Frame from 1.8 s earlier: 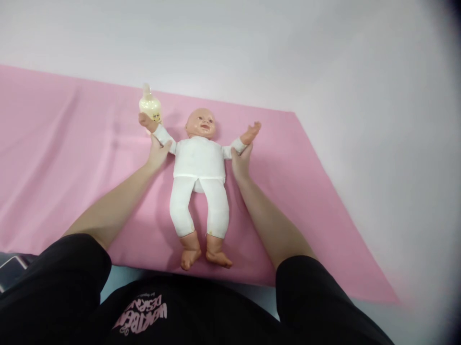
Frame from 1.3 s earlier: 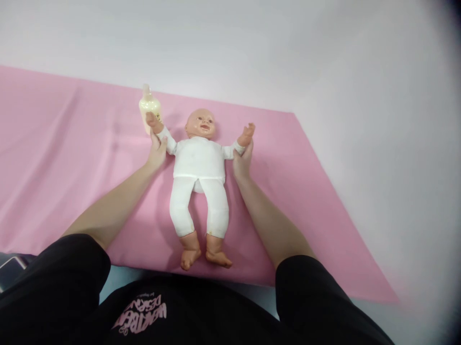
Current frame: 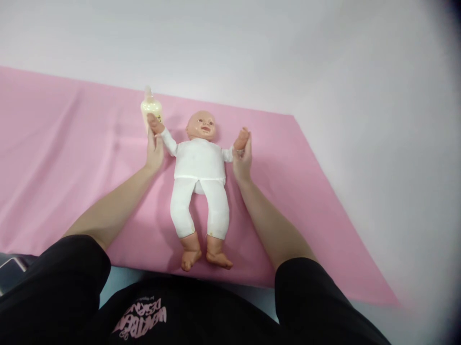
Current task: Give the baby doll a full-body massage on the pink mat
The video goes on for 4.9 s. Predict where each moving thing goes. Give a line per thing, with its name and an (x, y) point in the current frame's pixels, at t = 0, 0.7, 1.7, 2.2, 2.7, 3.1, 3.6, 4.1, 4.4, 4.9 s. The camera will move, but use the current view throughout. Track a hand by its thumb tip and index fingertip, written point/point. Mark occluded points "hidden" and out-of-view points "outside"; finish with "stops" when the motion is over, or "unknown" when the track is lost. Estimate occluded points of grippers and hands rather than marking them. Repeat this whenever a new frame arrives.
left hand: (162, 136)/(159, 119) (169, 139)/(165, 125) (184, 150)/(186, 138) (153, 132)/(153, 125) (168, 137)/(167, 123) (184, 148)/(185, 135) (149, 132)/(142, 124) (172, 141)/(170, 123) (184, 151)/(189, 139) (153, 130)/(150, 125)
right hand: (233, 148)/(246, 131) (229, 149)/(239, 132) (217, 156)/(217, 139) (243, 147)/(256, 134) (232, 149)/(239, 132) (222, 155)/(218, 141) (248, 150)/(262, 138) (233, 149)/(242, 131) (220, 158)/(214, 142) (242, 146)/(254, 132)

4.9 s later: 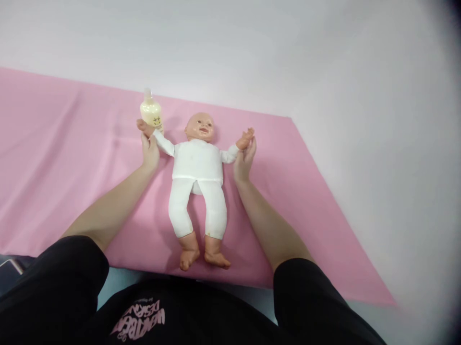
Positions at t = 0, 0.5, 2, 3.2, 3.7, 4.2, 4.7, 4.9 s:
right hand: (240, 148)/(252, 133) (246, 148)/(259, 135) (239, 147)/(246, 134) (241, 151)/(250, 137) (220, 159)/(217, 146) (242, 147)/(250, 136) (242, 149)/(251, 134) (225, 155)/(227, 141)

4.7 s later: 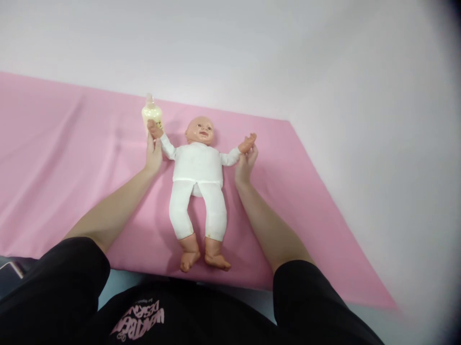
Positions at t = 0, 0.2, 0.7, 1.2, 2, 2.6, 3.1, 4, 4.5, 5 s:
left hand: (159, 136)/(154, 126) (176, 148)/(177, 133) (171, 145)/(170, 131) (158, 136)/(151, 124) (167, 140)/(157, 125) (159, 135)/(148, 124) (183, 154)/(188, 145) (168, 142)/(163, 127) (179, 150)/(177, 136) (150, 141)/(144, 133)
right hand: (241, 152)/(250, 138) (225, 158)/(227, 144) (228, 156)/(233, 143) (241, 153)/(254, 139) (230, 154)/(239, 139) (232, 153)/(239, 139) (219, 162)/(213, 149) (234, 153)/(240, 139) (222, 158)/(221, 144) unknown

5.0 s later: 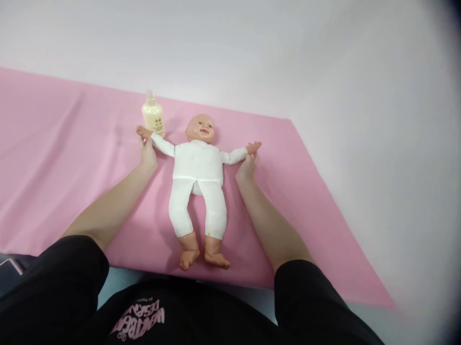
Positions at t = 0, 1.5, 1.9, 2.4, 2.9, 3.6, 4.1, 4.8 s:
left hand: (150, 139)/(144, 131) (159, 136)/(155, 129) (186, 154)/(187, 143) (154, 134)/(154, 134) (157, 136)/(157, 129) (166, 140)/(165, 130) (153, 134)/(154, 129) (175, 144)/(175, 131)

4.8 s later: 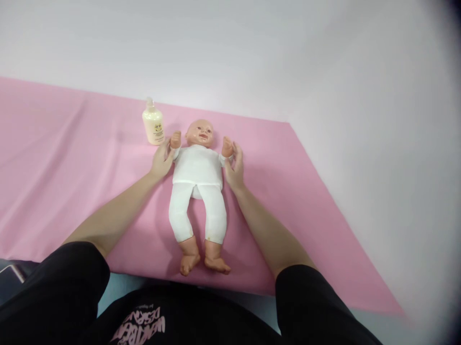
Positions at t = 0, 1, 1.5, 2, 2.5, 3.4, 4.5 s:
left hand: (175, 149)/(175, 136) (182, 156)/(184, 141) (169, 143)/(160, 129) (154, 139)/(143, 129) (183, 157)/(188, 146) (156, 139)/(150, 130) (178, 151)/(179, 139)
right hand: (225, 158)/(232, 143) (222, 161)/(221, 147) (231, 156)/(241, 141) (240, 155)/(251, 140) (218, 163)/(213, 150) unknown

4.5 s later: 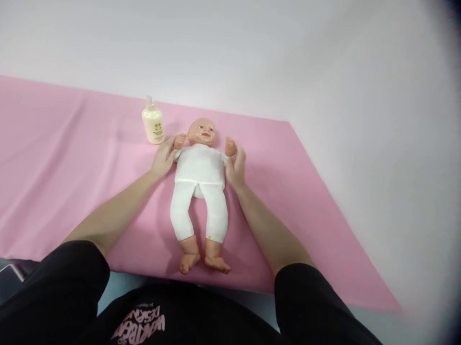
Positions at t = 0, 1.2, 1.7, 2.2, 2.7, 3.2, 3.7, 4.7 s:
right hand: (229, 156)/(232, 141) (240, 154)/(251, 140) (224, 157)/(225, 144) (245, 157)/(257, 146) (224, 159)/(224, 145) (229, 155)/(237, 141) (245, 153)/(255, 140) (239, 153)/(245, 143)

